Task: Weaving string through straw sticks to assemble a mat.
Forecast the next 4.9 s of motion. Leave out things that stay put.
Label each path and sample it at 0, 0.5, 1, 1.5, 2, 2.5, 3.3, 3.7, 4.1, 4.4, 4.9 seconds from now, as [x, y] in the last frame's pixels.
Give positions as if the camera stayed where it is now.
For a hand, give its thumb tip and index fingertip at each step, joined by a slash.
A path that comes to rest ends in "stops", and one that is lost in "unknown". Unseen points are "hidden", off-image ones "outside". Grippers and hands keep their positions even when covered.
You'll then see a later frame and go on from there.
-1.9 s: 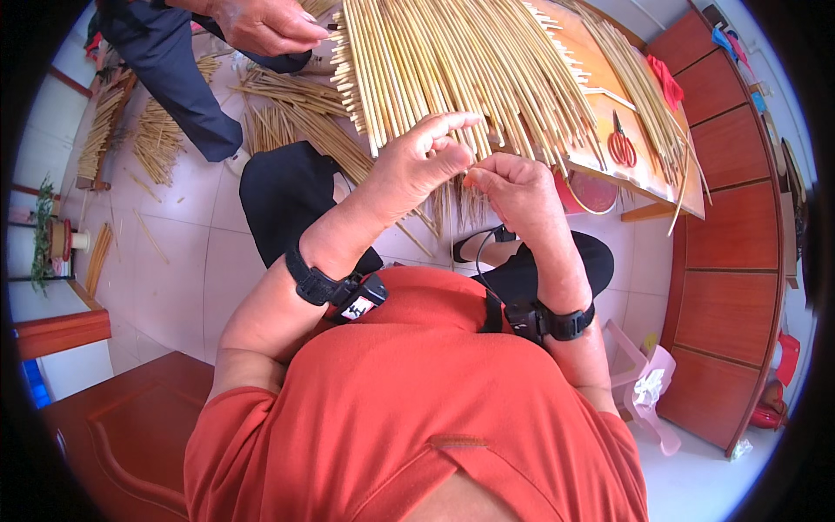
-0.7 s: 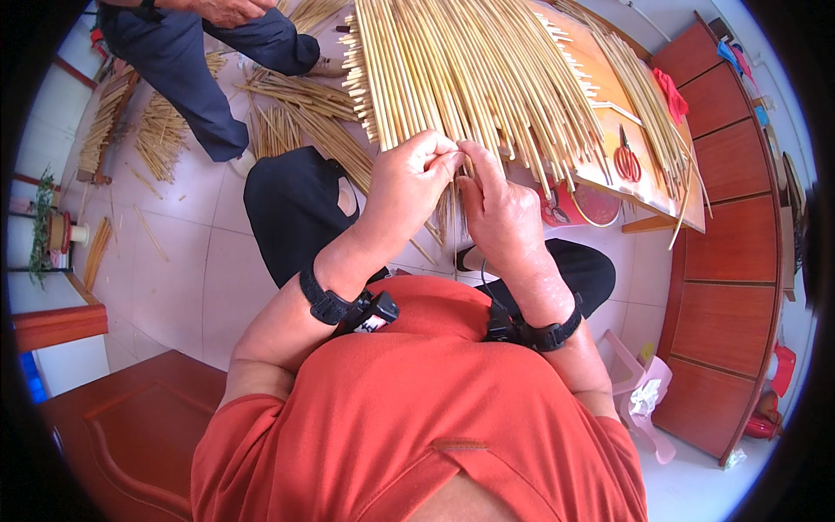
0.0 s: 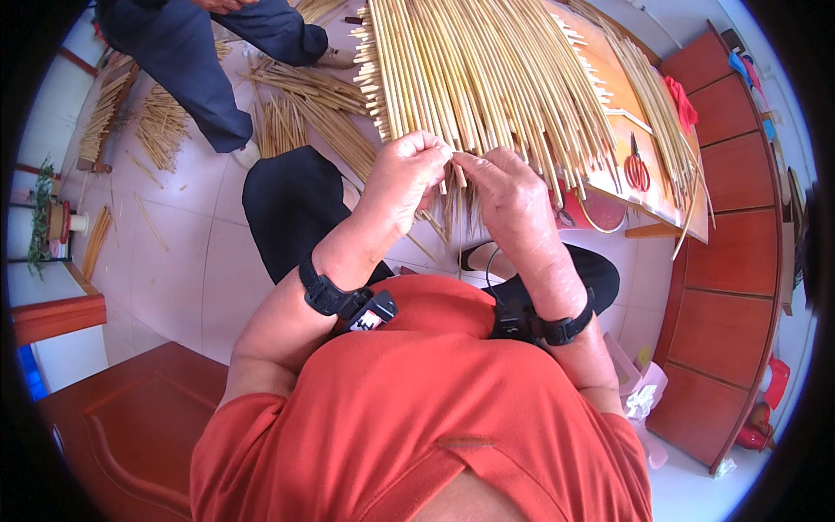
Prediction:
thin white string: [451, 153] [433, 128] [420, 127] [414, 125] [433, 141] [416, 137] [406, 128] [401, 76] [378, 49] [377, 59] [384, 53]
left hand: [445, 149]/[446, 156] [419, 122]/[424, 129] [404, 115]/[408, 122] [394, 126]/[398, 129] [416, 139]/[421, 151] [406, 134]/[409, 139] [393, 119]/[396, 128] [359, 55]/[372, 57] [368, 45]/[369, 46] [367, 58]/[363, 58] [374, 53]/[370, 53]
right hand: [477, 178]/[462, 151] [455, 150]/[444, 125] [429, 134]/[431, 134] [436, 122]/[428, 104] [439, 123]/[435, 108] [431, 132]/[428, 122] [421, 115]/[418, 110] [407, 65]/[407, 69] [384, 49]/[387, 52] [385, 52]/[389, 51] [390, 45]/[397, 46]

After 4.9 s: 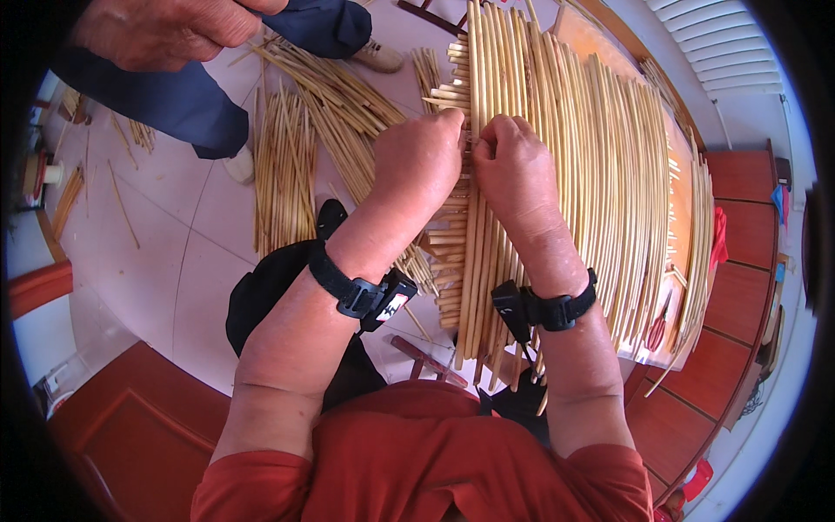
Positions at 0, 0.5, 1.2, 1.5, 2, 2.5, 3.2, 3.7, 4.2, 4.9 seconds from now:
left hand: [453, 135]/[447, 131] [457, 129]/[452, 132] [454, 135]/[452, 132] [455, 133]/[455, 131] [462, 151]/[458, 144] [460, 146]/[454, 131] [468, 143]/[463, 139] [461, 148]/[456, 131] [459, 150]/[452, 138] [465, 147]/[462, 142]
right hand: [484, 138]/[492, 139] [484, 139]/[491, 141] [486, 139]/[491, 140] [482, 141]/[487, 136] [475, 152]/[481, 155] [488, 146]/[495, 147] [484, 148]/[489, 146] [483, 150]/[487, 150] [483, 155]/[483, 153] [487, 147]/[493, 145]

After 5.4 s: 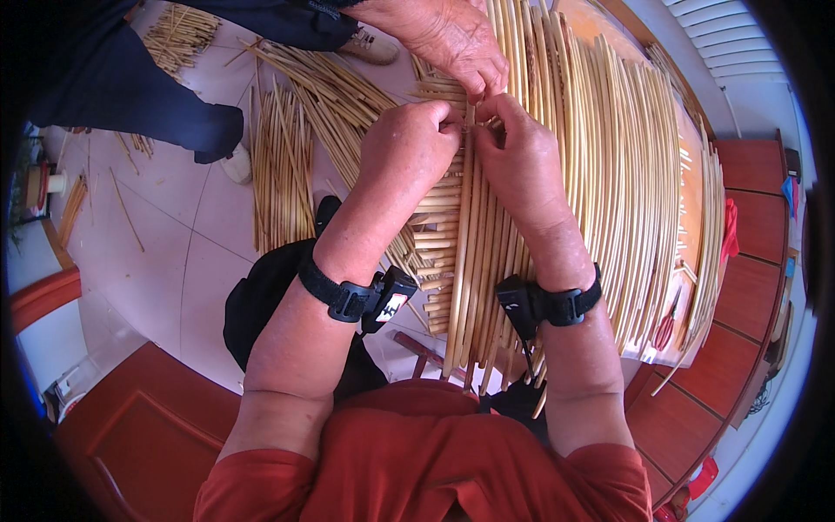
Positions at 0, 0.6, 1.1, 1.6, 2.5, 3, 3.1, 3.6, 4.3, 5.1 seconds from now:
thin white string: [468, 125] [464, 126] [457, 134] [437, 130] [469, 125] [469, 128] [467, 136] [472, 137] [468, 136] [467, 130]
left hand: [453, 126]/[447, 122] [456, 126]/[449, 121] [426, 112]/[427, 114] [393, 127]/[390, 129] [358, 120]/[360, 93] [447, 146]/[439, 142] [450, 146]/[442, 145] [455, 150]/[452, 148] [456, 143]/[459, 141] [459, 138]/[464, 140]

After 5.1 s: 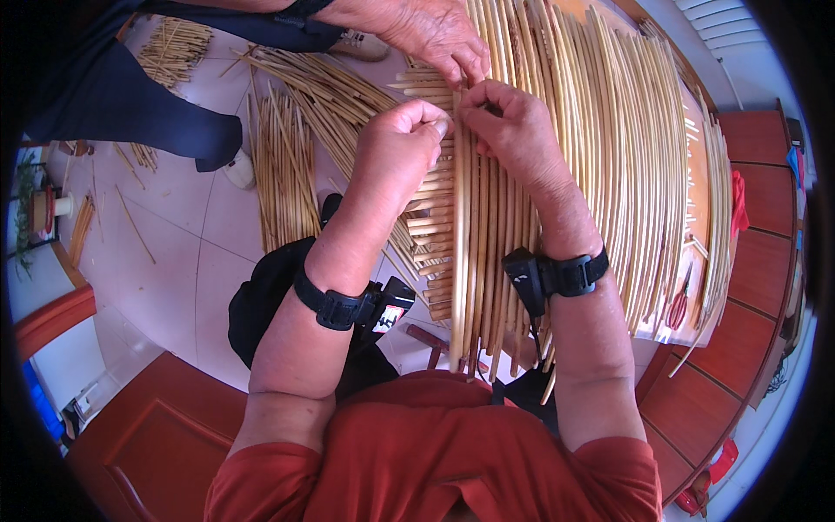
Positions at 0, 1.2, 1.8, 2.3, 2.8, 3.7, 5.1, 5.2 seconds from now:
thin white string: [454, 115] [453, 98] [454, 105] [456, 115] [455, 112] [439, 105] [453, 123] [455, 120]
left hand: [447, 124]/[452, 125] [434, 135]/[444, 133] [435, 130]/[445, 130] [432, 136]/[444, 136] [433, 139]/[445, 140] [434, 130]/[444, 132] stops
right hand: [468, 106]/[462, 107] [467, 88]/[467, 82] [465, 91]/[472, 91] [464, 90]/[468, 82] [463, 94]/[466, 86] [449, 109]/[448, 94] [470, 113]/[469, 111] [473, 110]/[468, 103]

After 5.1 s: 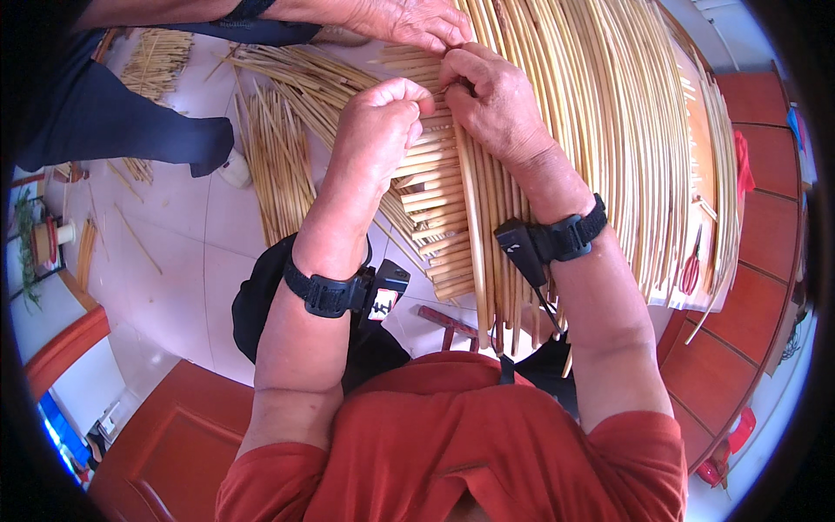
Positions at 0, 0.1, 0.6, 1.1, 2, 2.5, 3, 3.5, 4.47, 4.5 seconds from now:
straw stick mat: [570, 141] [570, 141] [570, 141] [570, 141] [592, 142] [565, 137] [566, 133] [565, 140] [584, 152] [586, 153]
left hand: [416, 105]/[430, 106] [417, 105]/[431, 106] [423, 107]/[439, 108] [410, 101]/[418, 81] [501, 178]/[458, 117] [376, 187]/[343, 180] [416, 187]/[396, 168] [368, 164]/[404, 150] [437, 258]/[444, 232] [438, 259]/[448, 235]
right hand: [456, 82]/[455, 80] [458, 79]/[452, 72] [466, 86]/[466, 90] [477, 75]/[465, 64] [651, 195]/[668, 166] [658, 168]/[672, 144] [659, 184]/[676, 162] [585, 230]/[618, 171] [527, 234]/[551, 166] [527, 233]/[551, 167]

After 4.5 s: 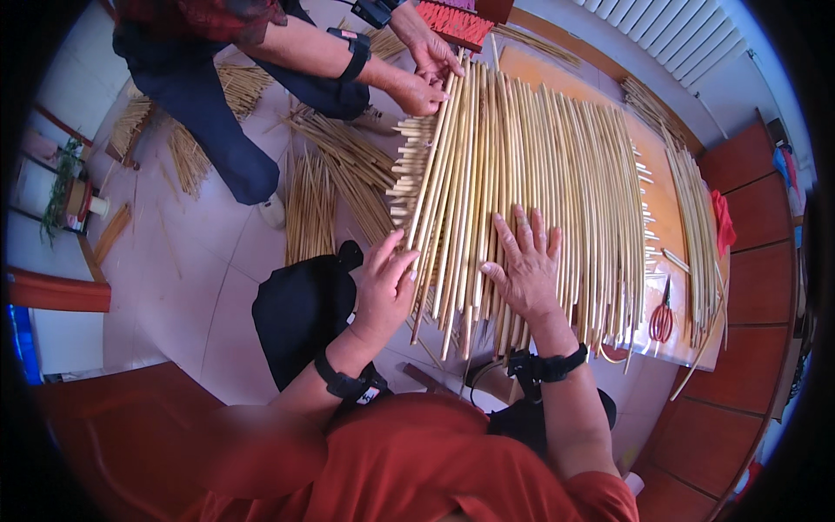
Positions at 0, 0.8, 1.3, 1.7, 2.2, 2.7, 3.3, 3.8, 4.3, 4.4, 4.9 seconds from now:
straw stick mat: [524, 202] [532, 203] [550, 225] [562, 227] [559, 234] [577, 222] [562, 227] [557, 208] [563, 195] [572, 192] [603, 206]
left hand: [409, 275]/[416, 253] [398, 220]/[392, 177] [311, 54]/[302, 28] [354, 213]/[370, 217] [391, 258]/[398, 251] [437, 294]/[444, 289] [433, 242]/[427, 224] [405, 141]/[413, 140] [370, 187]/[379, 184] [369, 198]/[377, 194] [459, 237]/[464, 226]
right hand: [480, 265]/[501, 216] [487, 259]/[512, 207] [611, 335]/[626, 311] [643, 312]/[658, 303] [642, 235]/[648, 229] [658, 322]/[647, 289] [515, 378]/[518, 355] [531, 349]/[516, 336] [539, 335]/[524, 328] [559, 331]/[545, 326] [620, 332]/[618, 324]

